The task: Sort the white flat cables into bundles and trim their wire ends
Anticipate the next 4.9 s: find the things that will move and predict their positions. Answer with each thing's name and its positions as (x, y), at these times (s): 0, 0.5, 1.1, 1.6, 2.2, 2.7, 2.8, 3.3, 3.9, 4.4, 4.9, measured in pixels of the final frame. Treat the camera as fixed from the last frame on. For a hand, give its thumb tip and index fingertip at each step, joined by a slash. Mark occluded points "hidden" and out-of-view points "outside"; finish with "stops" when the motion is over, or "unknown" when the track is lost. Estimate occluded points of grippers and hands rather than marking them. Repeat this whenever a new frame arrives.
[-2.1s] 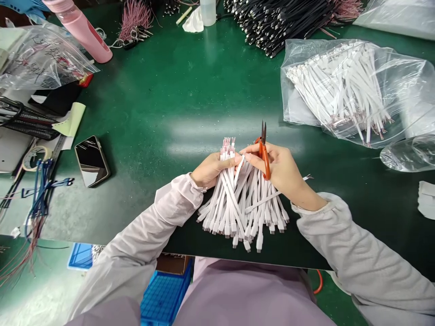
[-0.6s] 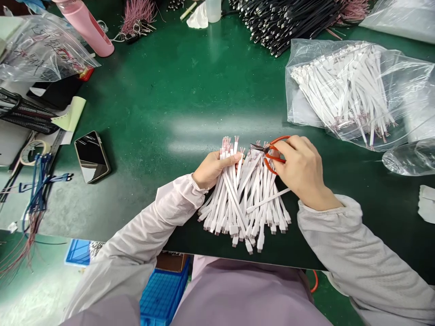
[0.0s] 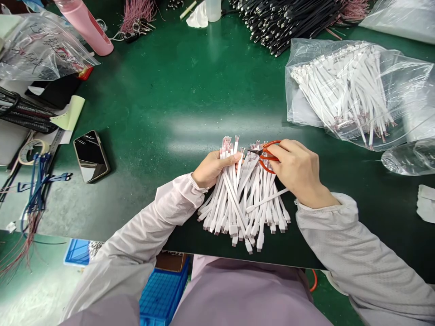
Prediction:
orange-handled scissors: (264, 154) (264, 154) (266, 154) (266, 153) (263, 152) (266, 151) (270, 150) (259, 158) (248, 178) (239, 186) (237, 185)
small bundle of white flat cables: (226, 184) (226, 184) (225, 185) (226, 185) (228, 185) (228, 186) (227, 186) (227, 186) (225, 185) (222, 187) (206, 176)
left hand: (246, 154)/(239, 165) (246, 154)/(240, 165) (246, 152)/(240, 165) (246, 153)/(239, 165) (248, 158)/(248, 157) (248, 159)/(243, 157) (246, 156)/(243, 156) (252, 162)/(239, 159) (241, 148)/(233, 157) (237, 178)/(238, 164) (212, 147)/(208, 150)
right hand: (272, 151)/(265, 155) (271, 151)/(262, 150) (273, 152)/(263, 149) (273, 150)/(267, 155) (255, 154)/(247, 148) (264, 151)/(253, 146) (267, 149)/(256, 146) (251, 157)/(243, 151) (247, 173)/(248, 180) (246, 183)/(244, 190) (245, 183)/(239, 188)

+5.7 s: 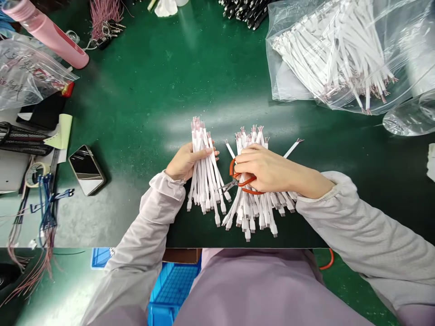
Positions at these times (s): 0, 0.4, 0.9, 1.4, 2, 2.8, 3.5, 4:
orange-handled scissors: (239, 179) (255, 131) (242, 142) (248, 141) (251, 137) (253, 127) (241, 149) (240, 150)
small bundle of white flat cables: (203, 168) (210, 169) stops
left hand: (216, 150)/(213, 144) (228, 150)/(221, 148) (227, 150)/(221, 151) (229, 156)/(223, 156) (232, 156)/(225, 155) (227, 151)/(223, 155) (227, 150)/(222, 152) (227, 150)/(220, 153)
right hand: (247, 174)/(250, 182) (242, 137)/(236, 138) (238, 143)/(228, 142) (239, 141)/(230, 136) (241, 134)/(231, 132) (232, 136)/(230, 141) (223, 158)/(234, 165) (224, 158)/(235, 167)

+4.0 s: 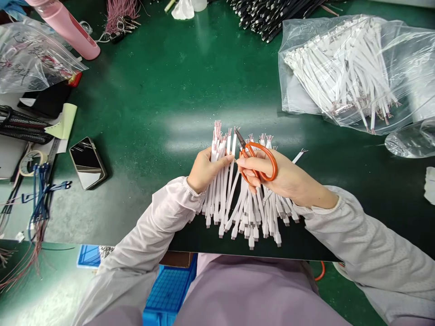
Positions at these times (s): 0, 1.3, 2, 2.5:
orange-handled scissors: (253, 158) (255, 146) (265, 141) (247, 155)
right hand: (236, 163)/(246, 173) (248, 148)/(240, 141) (253, 143)/(248, 135) (247, 158)/(238, 158)

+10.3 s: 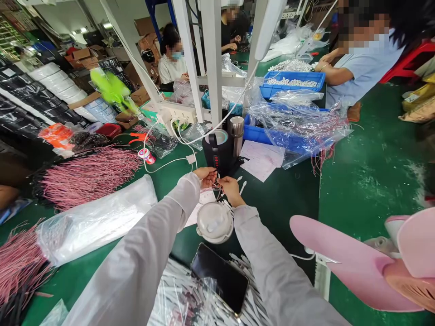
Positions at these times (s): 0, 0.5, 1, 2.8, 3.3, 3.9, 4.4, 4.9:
white charging cord: (192, 161) (192, 160) (197, 174) hidden hidden hidden hidden hidden
left hand: (216, 169)/(216, 173) (217, 172)/(217, 176) (221, 156)/(213, 133) unknown

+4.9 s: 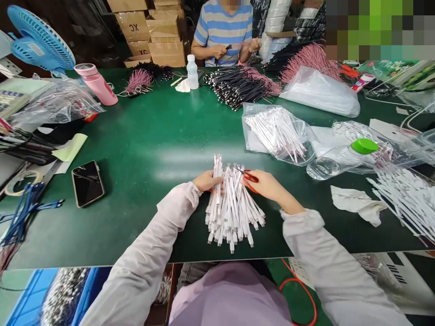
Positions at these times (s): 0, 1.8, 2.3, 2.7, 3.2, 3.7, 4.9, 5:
orange-handled scissors: (249, 178) hidden (234, 176) (236, 175) (232, 170) (235, 171) (231, 163) (233, 163)
left hand: (227, 179)/(223, 180) (221, 175)/(217, 173) (224, 176)/(215, 176) (224, 176)/(215, 176) (221, 171)/(218, 174) stops

